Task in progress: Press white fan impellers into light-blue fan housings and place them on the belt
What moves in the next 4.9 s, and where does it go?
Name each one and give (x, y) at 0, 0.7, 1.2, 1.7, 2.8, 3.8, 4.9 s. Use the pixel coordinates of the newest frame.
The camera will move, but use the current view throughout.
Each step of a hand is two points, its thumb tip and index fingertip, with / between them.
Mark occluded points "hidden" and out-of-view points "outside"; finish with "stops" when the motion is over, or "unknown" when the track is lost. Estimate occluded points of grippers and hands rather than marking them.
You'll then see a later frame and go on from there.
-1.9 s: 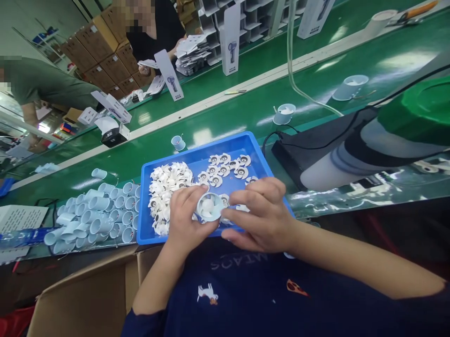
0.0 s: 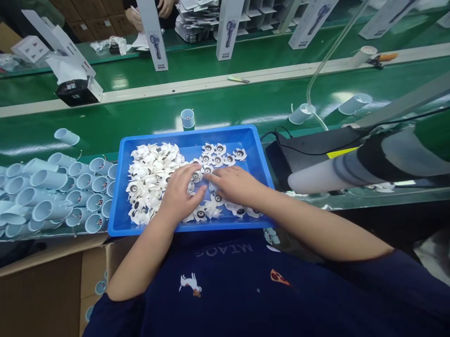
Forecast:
light-blue fan housing: (235, 172) (213, 189) (213, 173) (197, 151) (194, 176) (242, 230) (170, 184)
white dispenser bottle with green cap: (373, 161) (373, 161) (373, 161) (373, 161) (425, 169) (415, 96) (408, 149)
left hand: (203, 185)/(202, 168) (222, 212)/(216, 172) (197, 189)/(178, 157) (193, 182)/(179, 158) (205, 186)/(187, 158) (265, 245)/(241, 212) (184, 188)/(169, 172)
right hand: (221, 191)/(205, 177) (216, 169)/(199, 175) (230, 175)/(222, 172) (219, 162)/(211, 151) (433, 199)/(445, 143) unknown

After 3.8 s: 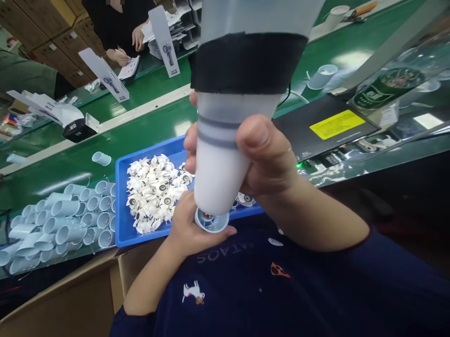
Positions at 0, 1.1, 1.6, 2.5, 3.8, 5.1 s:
light-blue fan housing: (212, 220) (160, 192) (162, 194) (174, 201) (166, 148) (186, 123)
white dispenser bottle with green cap: (239, 94) (345, 113) (345, 113) (345, 113) (345, 113) (301, 61)
white fan impeller: hidden (209, 178) (212, 178) (204, 181) (165, 146) hidden
left hand: (236, 230)/(215, 204) (174, 193)/(159, 182) (176, 195)/(163, 182) (187, 211)/(173, 185) (177, 153)/(164, 135) (221, 216)/(214, 185)

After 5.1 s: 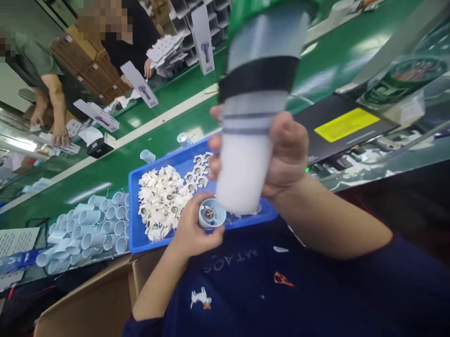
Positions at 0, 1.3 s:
white dispenser bottle with green cap: (257, 103) (239, 143)
light-blue fan housing: (212, 213) (194, 221)
left hand: (221, 227)/(212, 197) (213, 228)/(198, 204)
right hand: (276, 126)/(218, 120) (213, 175)/(223, 140)

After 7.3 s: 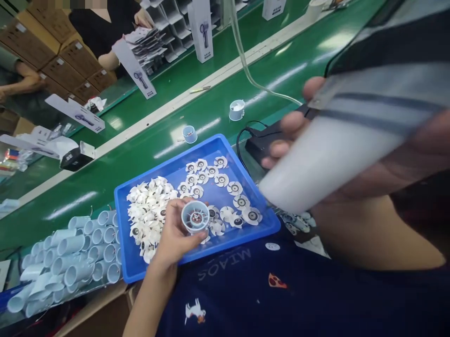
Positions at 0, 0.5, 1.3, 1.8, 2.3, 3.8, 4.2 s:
white dispenser bottle with green cap: hidden (241, 138) (280, 131) (325, 152) stops
light-blue fan housing: (195, 217) (209, 233) (203, 230) (160, 221) (156, 243) (179, 243) (164, 235)
light-blue fan housing: (189, 134) (189, 134) (189, 134) (189, 134) (202, 135) hidden hidden
left hand: (205, 233)/(188, 206) (232, 237)/(216, 218) (216, 238)/(202, 203) (177, 219)/(164, 206) (177, 239)/(165, 221) (195, 249)/(187, 226) (181, 235)/(168, 219)

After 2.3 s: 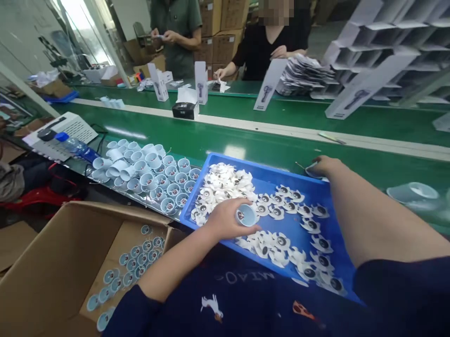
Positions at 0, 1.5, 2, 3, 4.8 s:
light-blue fan housing: (246, 215) (251, 233) (246, 216) (276, 206) (262, 155)
white fan impeller: hidden (254, 183) (266, 187) (279, 205) hidden
left hand: (262, 229)/(252, 205) (258, 249)/(262, 226) (255, 227)/(249, 206) (282, 221)/(289, 195) (183, 189)/(184, 178)
right hand: (303, 157)/(310, 153) (247, 187)/(250, 182) (260, 188)/(261, 185) (301, 227)/(303, 222) unknown

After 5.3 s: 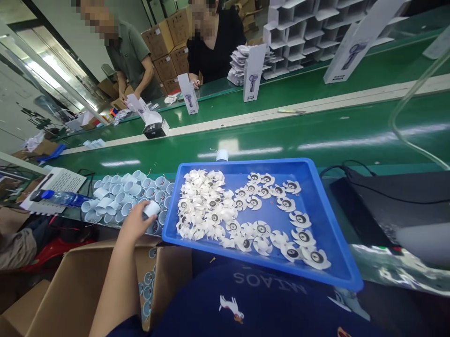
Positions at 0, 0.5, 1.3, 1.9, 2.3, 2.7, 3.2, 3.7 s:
white dispenser bottle with green cap: (425, 243) (432, 230) outside outside (443, 224) stops
light-blue fan housing: (151, 210) (221, 214) (285, 251) (227, 212) (192, 200) (192, 199) (197, 202) (219, 225)
left hand: (153, 216)/(149, 203) (223, 224)/(215, 195) (315, 264)/(294, 241) (241, 221)/(228, 191) (205, 201)/(192, 187) (206, 202)/(194, 187) (206, 212)/(197, 190) (228, 235)/(225, 209)

